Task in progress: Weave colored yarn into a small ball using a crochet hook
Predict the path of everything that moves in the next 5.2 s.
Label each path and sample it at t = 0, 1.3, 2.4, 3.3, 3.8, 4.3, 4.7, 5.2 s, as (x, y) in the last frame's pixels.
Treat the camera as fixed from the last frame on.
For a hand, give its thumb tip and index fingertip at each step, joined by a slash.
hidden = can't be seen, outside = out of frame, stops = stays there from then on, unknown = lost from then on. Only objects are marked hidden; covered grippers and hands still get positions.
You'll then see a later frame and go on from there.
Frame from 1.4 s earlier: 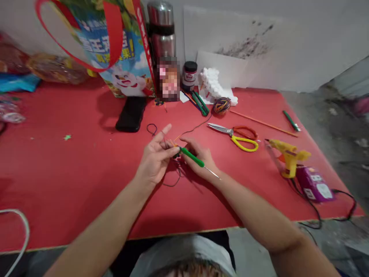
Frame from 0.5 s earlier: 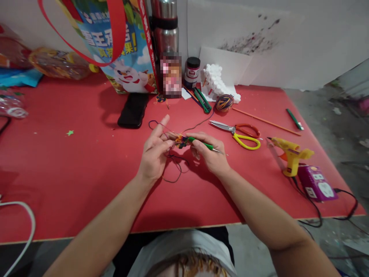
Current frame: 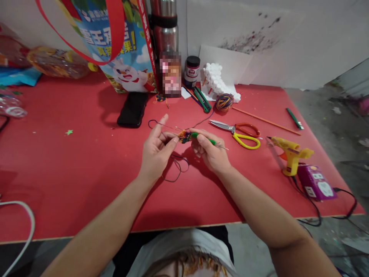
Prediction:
green-handled crochet hook: (204, 138) (200, 141) (202, 139) (201, 142) (200, 143) (199, 142) (204, 143) (201, 151)
left hand: (179, 138)/(168, 115) (186, 142)/(170, 115) (175, 140)/(169, 118) (179, 138)/(168, 118) (179, 137)/(168, 120) (176, 135)/(168, 120) (175, 130)/(166, 116) (175, 130)/(169, 117)
right hand: (197, 136)/(191, 130) (192, 139)/(185, 132) (195, 135)/(188, 131) (194, 137)/(189, 137) (192, 138)/(188, 140) (192, 137)/(189, 140) (195, 139)/(189, 131) (194, 148)/(185, 137)

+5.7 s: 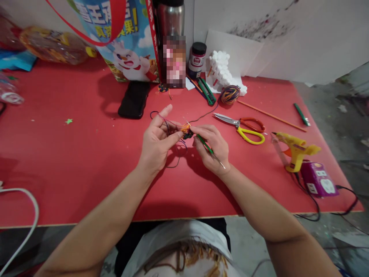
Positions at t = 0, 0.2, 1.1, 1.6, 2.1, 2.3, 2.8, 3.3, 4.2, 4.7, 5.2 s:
green-handled crochet hook: (206, 146) (204, 145) (205, 139) (204, 139) (205, 135) (207, 137) (227, 135) (230, 139) (224, 141) (221, 145) (220, 145)
small multicolored crochet piece: (186, 131) (185, 132) (186, 131) (186, 133) (186, 134) (188, 136) (203, 129) (206, 134) (201, 134) stops
left hand: (185, 133)/(174, 107) (185, 132)/(172, 106) (188, 135)/(181, 113) (185, 132)/(179, 113) (188, 136)/(180, 114) (192, 139)/(181, 113) (205, 133)/(197, 105) (187, 118)/(192, 131) (200, 132)/(202, 136) (199, 130)/(201, 137) (204, 131)/(204, 127)
right hand: (197, 140)/(189, 130) (195, 142)/(188, 131) (196, 138)/(191, 127) (196, 138)/(191, 129) (198, 133)/(192, 128) (196, 136)/(191, 130) (211, 128)/(208, 122) (214, 134)/(210, 126) (210, 137)/(204, 130) (206, 142)/(200, 133) (205, 143)/(201, 133)

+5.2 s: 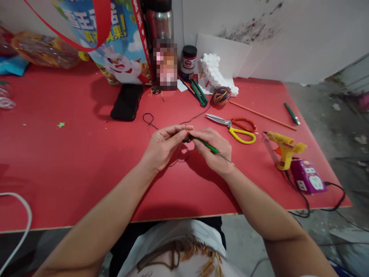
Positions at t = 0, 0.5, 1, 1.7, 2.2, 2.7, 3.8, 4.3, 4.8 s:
left hand: (191, 131)/(192, 128) (192, 137)/(186, 120) (188, 134)/(188, 121) (183, 132)/(190, 135) (185, 129)/(189, 129) (184, 133)/(188, 139) (190, 135)/(185, 130) (190, 135)/(184, 128) (190, 136)/(186, 121)
right hand: (194, 143)/(189, 134) (196, 143)/(189, 134) (198, 145)/(192, 133) (202, 138)/(194, 132) (197, 143)/(190, 132) stops

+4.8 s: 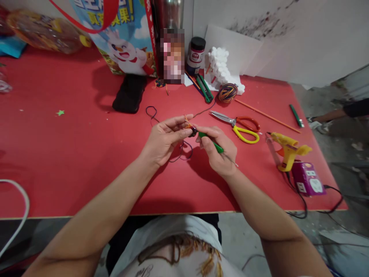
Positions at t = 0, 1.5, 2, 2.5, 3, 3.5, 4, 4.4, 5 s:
green-handled crochet hook: (212, 142) (212, 144) (213, 144) (214, 144) (214, 145) (216, 147) (221, 145) (220, 138) (219, 137)
small multicolored crochet piece: (192, 131) (195, 135) (189, 132) (187, 132) (182, 131) (176, 133) (176, 140) (184, 134) (188, 131)
left hand: (196, 131)/(192, 116) (200, 132)/(194, 116) (194, 130)/(189, 112) (193, 129)/(188, 112) (190, 130)/(186, 112) (184, 133)/(182, 118) (181, 141)/(185, 130) (192, 132)/(192, 118) (195, 135)/(191, 115)
right hand: (202, 140)/(196, 128) (202, 142)/(196, 130) (205, 140)/(197, 130) (205, 140)/(197, 131) (205, 141)/(197, 134) (205, 144)/(196, 138) (210, 142)/(202, 142) (218, 129)/(206, 130) (210, 130)/(204, 128)

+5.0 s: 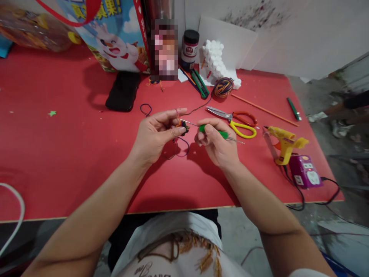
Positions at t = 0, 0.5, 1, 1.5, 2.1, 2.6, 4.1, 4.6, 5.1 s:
left hand: (189, 131)/(185, 110) (191, 128)/(189, 116) (192, 127)/(186, 125) (189, 123)/(184, 120) (187, 121)/(183, 120) (186, 121)/(182, 120) (191, 125)/(184, 123) stops

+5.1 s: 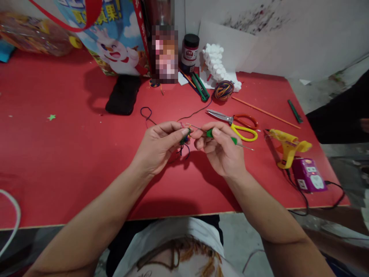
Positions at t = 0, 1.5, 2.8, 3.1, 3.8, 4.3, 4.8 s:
green-handled crochet hook: (221, 138) (220, 145) (221, 146) (221, 146) (220, 146) (224, 143) (220, 143)
small multicolored crochet piece: (186, 136) (180, 131) (181, 132) (181, 133) (183, 137) (187, 139) (183, 134)
left hand: (193, 131)/(185, 130) (186, 125)/(188, 123) (188, 126)/(183, 125) (190, 126)/(183, 124) (192, 127)/(185, 127) (195, 132)/(188, 129) (191, 128)/(184, 129)
right hand: (212, 128)/(205, 128) (208, 137)/(201, 132) (208, 138)/(200, 134) (208, 138)/(200, 134) (207, 140)/(201, 134) (214, 134)/(207, 131) (208, 137)/(199, 131)

